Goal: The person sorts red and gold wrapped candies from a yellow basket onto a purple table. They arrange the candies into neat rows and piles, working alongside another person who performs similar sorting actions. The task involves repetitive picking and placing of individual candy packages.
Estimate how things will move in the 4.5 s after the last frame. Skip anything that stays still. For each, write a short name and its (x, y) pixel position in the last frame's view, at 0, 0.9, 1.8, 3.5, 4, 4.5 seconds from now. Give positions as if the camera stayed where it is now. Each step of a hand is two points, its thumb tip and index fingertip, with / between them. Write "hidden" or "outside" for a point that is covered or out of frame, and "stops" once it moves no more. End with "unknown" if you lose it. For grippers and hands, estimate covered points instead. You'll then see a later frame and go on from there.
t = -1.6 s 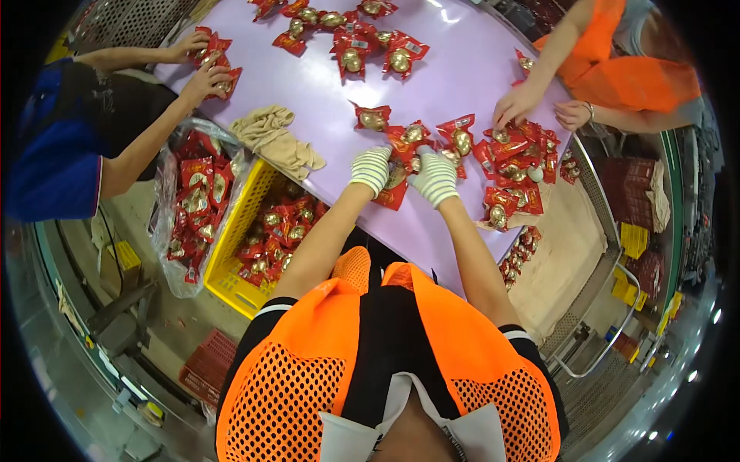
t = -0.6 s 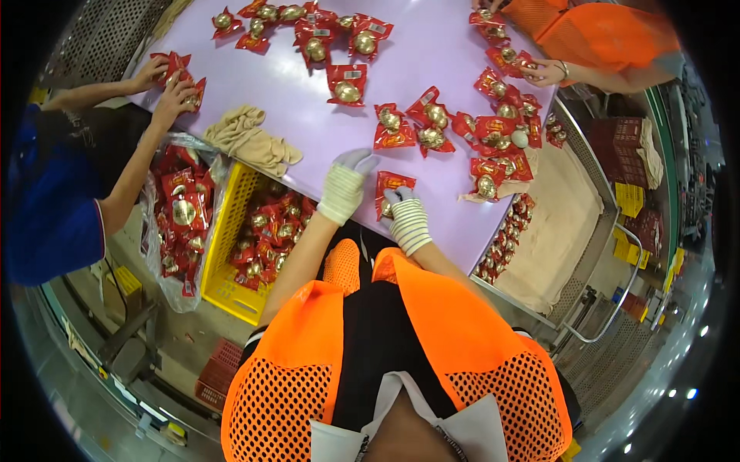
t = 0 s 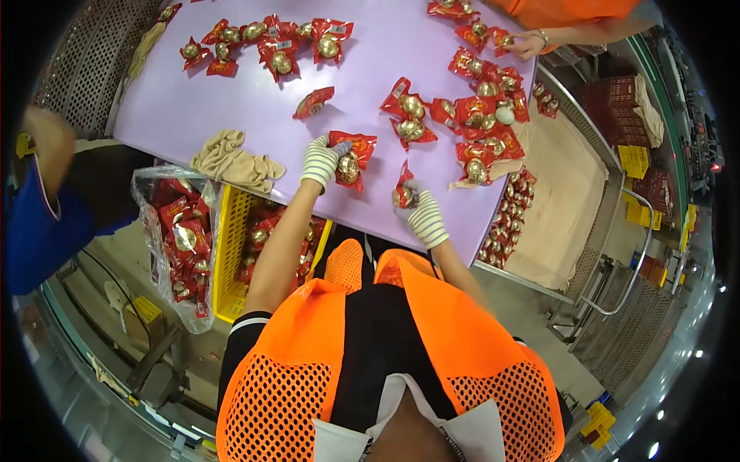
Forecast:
red and gold candy packet: (404, 189) (384, 205) stops
red and gold candy packet: (350, 162) (356, 203) stops
red and gold candy packet: (313, 103) (313, 103) (396, 205) (402, 221) stops
red and gold candy packet: (407, 102) (407, 102) (407, 102) (373, 134) (436, 216) (440, 226)
red and gold candy packet: (412, 131) (412, 131) (412, 131) (412, 131) (417, 179) (420, 228)
red and gold candy packet: hidden hidden hidden (440, 155) (462, 231) (463, 234)
left hand: (349, 143)/(341, 141) (323, 140)/(298, 124) (387, 190)/(382, 179) (387, 146)/(392, 128) (436, 243)/(448, 226) (382, 247)/(389, 211)
right hand: (392, 208)/(400, 186) (404, 171)/(392, 151) (436, 112)/(429, 103) (429, 165)/(442, 149) (458, 241)/(464, 230) (424, 251)/(436, 223)

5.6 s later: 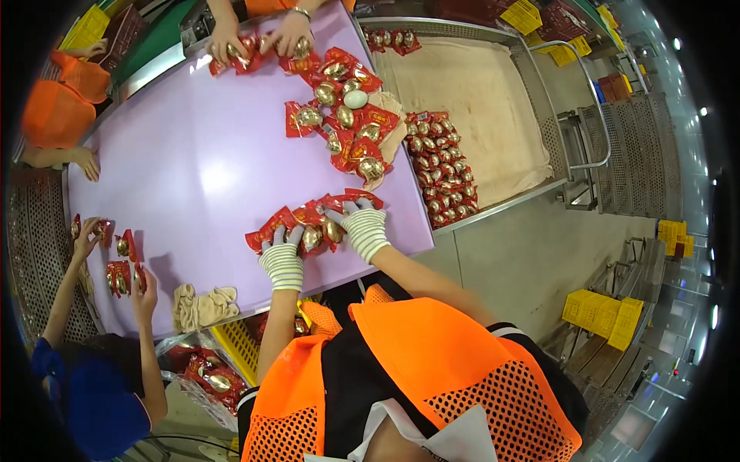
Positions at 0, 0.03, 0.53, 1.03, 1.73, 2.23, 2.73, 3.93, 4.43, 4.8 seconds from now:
red and gold candy packet: (286, 228) (286, 226) (423, 149) (385, 108) hidden hidden hidden hidden hidden hidden
red and gold candy packet: (264, 240) (264, 239) (403, 148) (372, 106) hidden hidden hidden hidden hidden hidden
red and gold candy packet: (310, 231) (310, 230) (451, 165) (404, 111) hidden hidden hidden hidden hidden hidden
red and gold candy packet: (350, 210) (350, 210) (475, 159) (418, 110) hidden hidden hidden hidden hidden hidden
red and gold candy packet: (332, 226) (332, 226) (461, 174) (408, 119) hidden hidden hidden hidden hidden hidden
red and gold candy packet: (368, 202) (369, 201) (498, 155) (433, 104) hidden hidden hidden hidden hidden hidden
red and gold candy packet: hidden hidden hidden hidden hidden hidden hidden (326, 204) (330, 233) (315, 244)
left hand: (303, 253)/(299, 226) (302, 251)/(297, 224) (429, 185)/(439, 157) (395, 126)/(393, 112) (470, 172)/(466, 160) (384, 317)/(379, 311) (377, 340)/(372, 334) (333, 306)/(298, 289) (315, 273)/(291, 261) (326, 250)/(300, 236)
right hand: (344, 233)/(330, 210) (343, 228)/(329, 207) (470, 186)/(464, 157) (424, 125)/(413, 110) (431, 142)/(430, 124) (417, 214)/(412, 196) (417, 226)/(421, 210) (330, 202)/(329, 189) (335, 223)/(334, 210) (330, 240)/(325, 239)

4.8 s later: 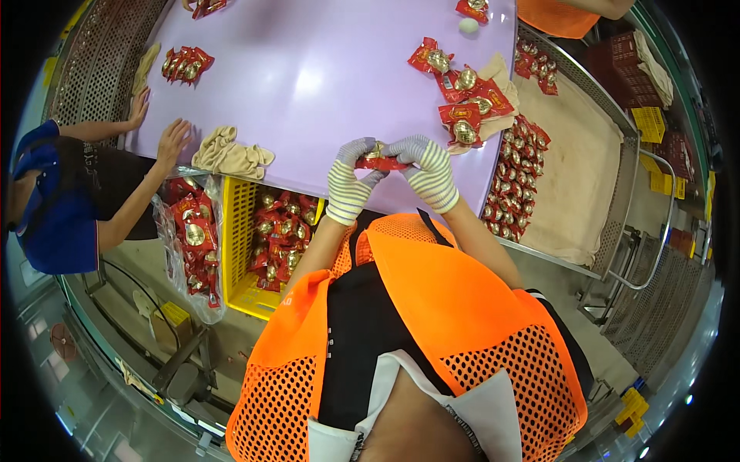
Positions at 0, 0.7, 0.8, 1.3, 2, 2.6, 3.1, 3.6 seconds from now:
red and gold candy packet: (379, 158) (269, 201) (266, 220) hidden hidden hidden hidden hidden
red and gold candy packet: (461, 126) (461, 126) (460, 125) (443, 126) hidden hidden hidden hidden
red and gold candy packet: (488, 100) (488, 100) (488, 100) (488, 100) (488, 100) (458, 114) (378, 140) (366, 142)
beige cloth: (497, 102) (497, 102) (497, 102) (497, 102) (497, 102) (461, 91) (453, 93) (461, 85)
left hand: (382, 173)/(371, 144) (285, 211)/(267, 212) (276, 229)/(261, 236) (276, 213)/(267, 207) (274, 223)/(258, 221) (297, 183)/(296, 173) (360, 141)/(376, 136) (345, 144)/(360, 137)
right hand: (395, 163)/(393, 158) (462, 148)/(469, 132) (462, 143)/(468, 124) (458, 135)/(440, 124) (431, 128)/(440, 117) (450, 107)/(451, 97) (399, 141)/(399, 117) (467, 95)/(467, 84)

